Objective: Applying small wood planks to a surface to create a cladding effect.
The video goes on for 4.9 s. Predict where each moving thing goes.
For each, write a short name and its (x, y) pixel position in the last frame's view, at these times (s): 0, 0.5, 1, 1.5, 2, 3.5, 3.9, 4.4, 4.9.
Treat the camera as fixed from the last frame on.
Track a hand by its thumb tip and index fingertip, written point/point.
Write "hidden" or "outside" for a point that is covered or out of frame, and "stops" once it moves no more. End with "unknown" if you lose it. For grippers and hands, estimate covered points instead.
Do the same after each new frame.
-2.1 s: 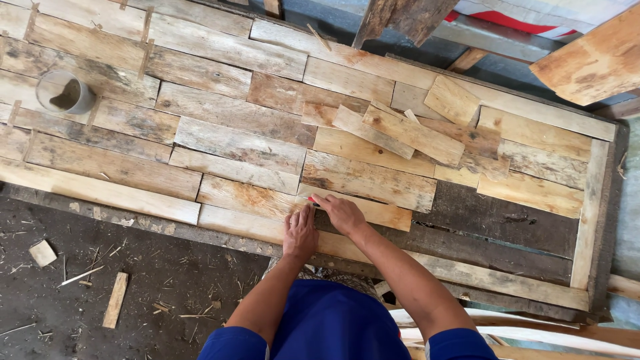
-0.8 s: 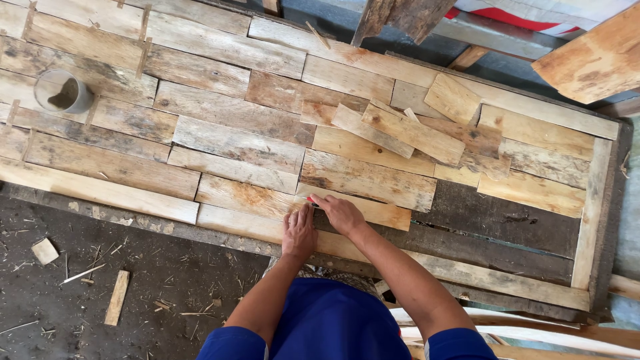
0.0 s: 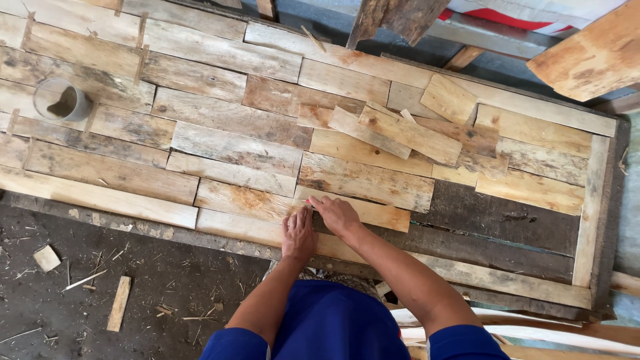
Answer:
red utility knife: (312, 204) (325, 206) (328, 206) (332, 208) (328, 209) (341, 208) (330, 223) (319, 225) (317, 224)
right hand: (326, 211)/(312, 197) (342, 216)/(327, 201) (346, 215)/(330, 201) (345, 211)/(332, 201) (340, 210)/(330, 204) (351, 213)/(347, 204) (329, 237)/(337, 221) (318, 243)/(329, 218) (316, 243)/(326, 217)

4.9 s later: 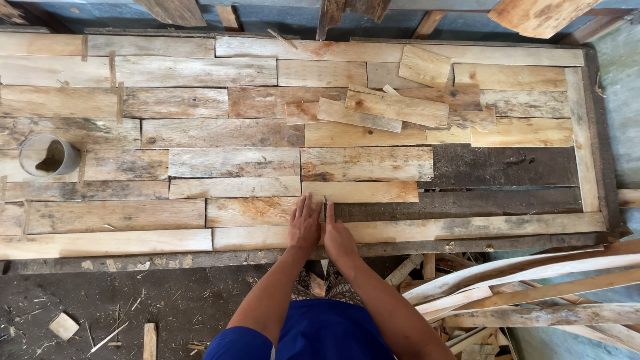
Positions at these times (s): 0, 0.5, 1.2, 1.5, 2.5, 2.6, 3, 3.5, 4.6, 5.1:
red utility knife: (326, 210) (325, 209) (323, 212) (327, 212) (325, 209) (325, 210) (335, 209) (405, 189) (432, 152) (354, 173)
pale wood strip with orange end: (360, 192) (360, 192) (360, 192) (360, 192) (360, 192) (360, 192) (360, 192) (354, 193) (378, 158) (378, 158)
left hand: (317, 220)/(319, 199) (318, 223)/(319, 199) (318, 222)/(319, 199) (316, 222)/(319, 200) (318, 219)/(319, 199) (317, 220)/(319, 198) (316, 221)/(319, 199) (313, 208)/(305, 188) (336, 181)/(334, 161) (337, 188)/(339, 164)
right hand: (329, 228)/(333, 201) (326, 230)/(333, 200) (324, 230)/(332, 204) (330, 233)/(336, 206) (325, 227)/(333, 199) (325, 229)/(333, 203) (334, 227)/(342, 204) (402, 197)/(406, 195) (431, 158)/(433, 158) (357, 188)/(360, 164)

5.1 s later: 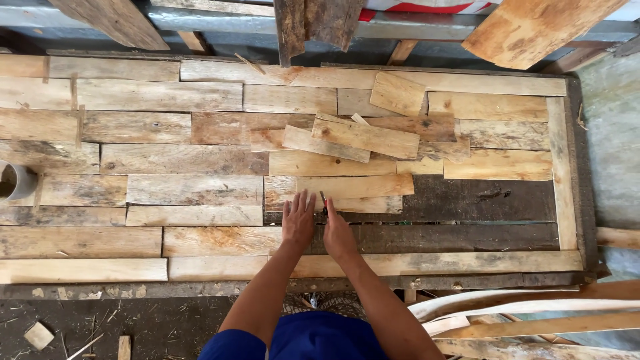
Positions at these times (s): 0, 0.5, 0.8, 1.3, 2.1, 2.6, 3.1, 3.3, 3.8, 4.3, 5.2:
right hand: (327, 221)/(331, 196) (326, 225)/(329, 199) (321, 223)/(325, 197) (325, 236)/(330, 209) (322, 224)/(328, 199) (323, 225)/(327, 199) (320, 226)/(325, 200) (319, 233)/(324, 206) (322, 223)/(327, 199) stops

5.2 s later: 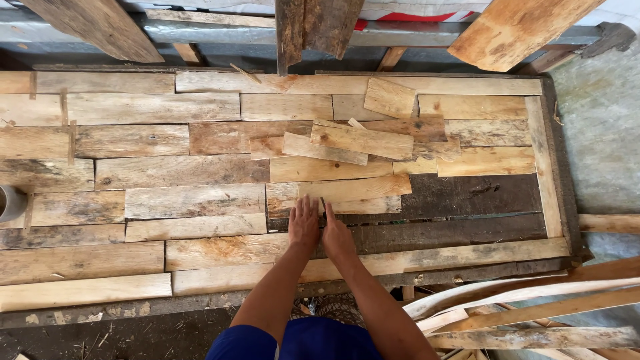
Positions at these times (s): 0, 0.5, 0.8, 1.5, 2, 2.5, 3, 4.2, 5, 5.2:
red utility knife: (324, 208) (322, 208) (322, 208) (336, 207) (335, 194) (334, 193) (333, 192) (412, 180) (401, 213) (396, 218)
pale wood strip with orange end: (355, 189) (355, 189) (355, 189) (355, 189) (355, 189) (355, 189) (355, 189) (354, 192) (337, 223) (333, 227)
tiny rectangular wood offcut: hidden hidden hidden hidden hidden hidden (306, 199) (287, 200) stops
left hand: (320, 225)/(315, 197) (318, 230)/(315, 197) (318, 227)/(315, 196) (316, 225)/(316, 198) (312, 218)/(298, 205) (309, 207)/(302, 205) (319, 194)/(314, 196) (303, 206)/(297, 195) (282, 230)/(276, 225) (279, 235)/(270, 229)
right hand: (327, 226)/(331, 201) (327, 225)/(329, 199) (329, 226)/(329, 201) (337, 220)/(349, 198) (336, 202)/(338, 195) (335, 202)/(337, 196) (335, 204)/(336, 195) (408, 186)/(411, 183) (395, 219)/(400, 214) (391, 223)/(396, 217)

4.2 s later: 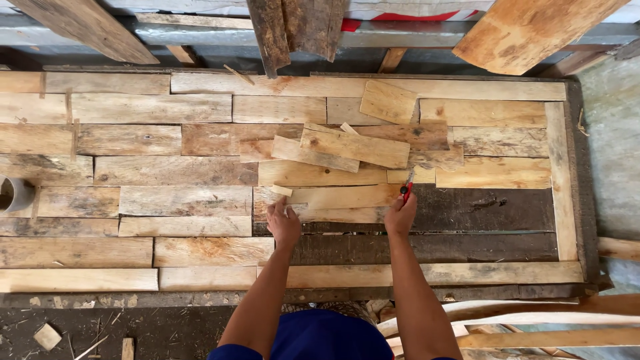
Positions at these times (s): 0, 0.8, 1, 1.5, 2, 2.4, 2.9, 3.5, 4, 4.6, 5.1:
red utility knife: (406, 189) (390, 223) (384, 227) (383, 228) (381, 229) (380, 230) (379, 230) (383, 230) (391, 223) (395, 216) (382, 223)
pale wood strip with orange end: (346, 197) (323, 229) (319, 233) (318, 232) (317, 232) (317, 231) (316, 232) (315, 233) (315, 233) (315, 235) (310, 235)
left hand: (290, 208)/(285, 197) (265, 231)/(260, 226) (262, 237)/(255, 229) (262, 238)/(256, 228) (263, 241)/(256, 229) (262, 241)/(257, 228) (263, 242)/(254, 228) (267, 240)/(259, 226) (281, 242)/(267, 229) stops
right hand: (400, 195)/(405, 191) (383, 229)/(390, 223) (378, 233)/(385, 227) (377, 233)/(384, 227) (376, 234)/(382, 228) (375, 235)/(382, 227) (373, 234)/(380, 227) (377, 234)/(384, 228) (385, 227)/(391, 222) (390, 222)/(395, 216) (379, 228)/(382, 220)

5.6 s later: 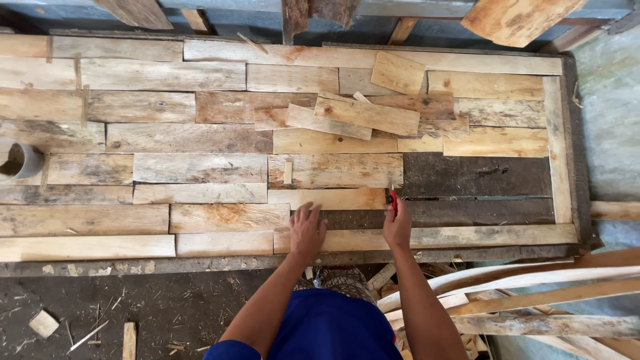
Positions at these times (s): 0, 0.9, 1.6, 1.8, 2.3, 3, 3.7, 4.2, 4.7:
red utility knife: (392, 200) (380, 190) (373, 189) (372, 189) (376, 188) (374, 187) (374, 189) (391, 189) (358, 188)
left hand: (325, 220)/(318, 205) (370, 223)/(364, 198) (371, 222)/(364, 198) (372, 221)/(364, 195) (374, 221)/(365, 194) (374, 222)/(364, 194) (372, 221)/(363, 195) (373, 222)/(364, 195) (367, 223)/(360, 196)
right hand: (390, 205)/(396, 195) (390, 193)/(378, 182) (389, 191)/(371, 183) (390, 191)/(370, 184) (396, 190)/(377, 183) (390, 190)/(372, 182) (392, 191)/(373, 183) (402, 196)/(394, 184) (361, 192)/(362, 187)

